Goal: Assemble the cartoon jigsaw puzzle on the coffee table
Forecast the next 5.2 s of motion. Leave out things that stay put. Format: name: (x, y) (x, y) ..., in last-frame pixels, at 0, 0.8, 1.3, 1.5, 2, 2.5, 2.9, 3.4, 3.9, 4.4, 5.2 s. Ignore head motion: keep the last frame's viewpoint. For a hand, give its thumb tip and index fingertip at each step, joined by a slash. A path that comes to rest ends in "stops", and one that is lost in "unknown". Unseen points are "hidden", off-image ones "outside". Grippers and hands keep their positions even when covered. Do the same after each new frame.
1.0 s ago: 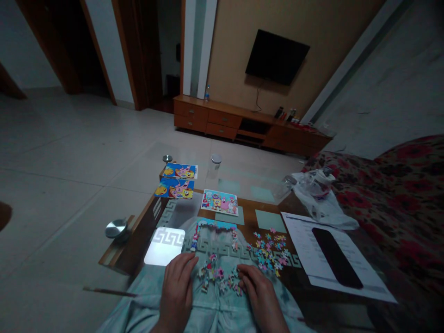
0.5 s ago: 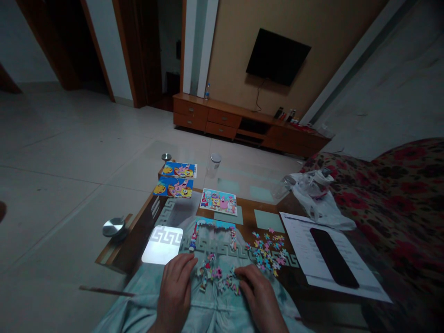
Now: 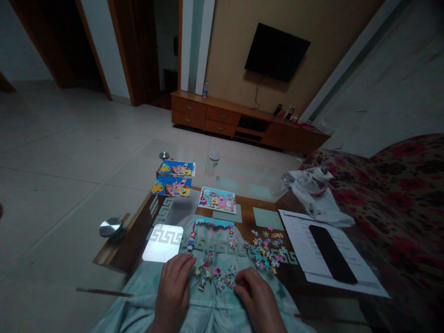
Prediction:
pink jigsaw edge piece: hidden (216, 257) (216, 254) (234, 247) stops
left hand: (184, 274)/(195, 262) (185, 274)/(196, 262) (186, 274)/(196, 262) (195, 274)/(204, 262) (215, 277)/(226, 269) (220, 277)/(231, 271) (233, 275)/(238, 266) (232, 278)/(237, 265) (231, 276)/(237, 263) (233, 276)/(238, 264) (219, 258)/(230, 246)
right hand: (241, 288)/(236, 288) (223, 261)/(214, 259) (224, 262)/(214, 258) (239, 252)/(233, 254) (236, 248)/(233, 247) (239, 249)/(235, 246) (240, 251)/(236, 251) (239, 249)/(236, 254) (238, 250)/(237, 252) (239, 246)/(237, 250) (242, 257)/(235, 250)

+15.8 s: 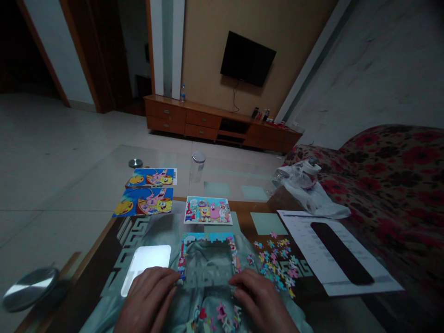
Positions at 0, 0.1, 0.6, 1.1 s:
right hand: (238, 291)/(231, 295) (238, 294)/(232, 298) (242, 318)/(234, 319) outside/(228, 328)

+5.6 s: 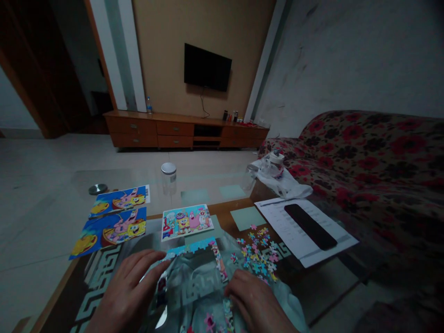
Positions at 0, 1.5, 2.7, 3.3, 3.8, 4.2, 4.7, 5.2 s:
light blue jigsaw piece: hidden (271, 244) (179, 248) (166, 258) (174, 260) (172, 262) (173, 264) (170, 259)
left hand: (160, 280)/(170, 265) (151, 264)/(155, 260) (153, 271)/(165, 266) (156, 276)/(166, 270) stops
right hand: (232, 296)/(223, 305) (276, 243)/(275, 244) (188, 249)/(178, 251) (174, 253)/(164, 262) (185, 260)/(179, 259) (189, 261)/(179, 261) (186, 259)/(177, 263) (180, 262)/(173, 260)

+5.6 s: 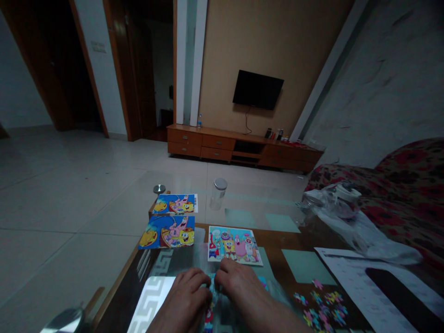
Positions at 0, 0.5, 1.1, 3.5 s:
right hand: (228, 290)/(217, 291) (209, 283)/(209, 282) (244, 280)/(236, 287) (344, 329)/(336, 321)

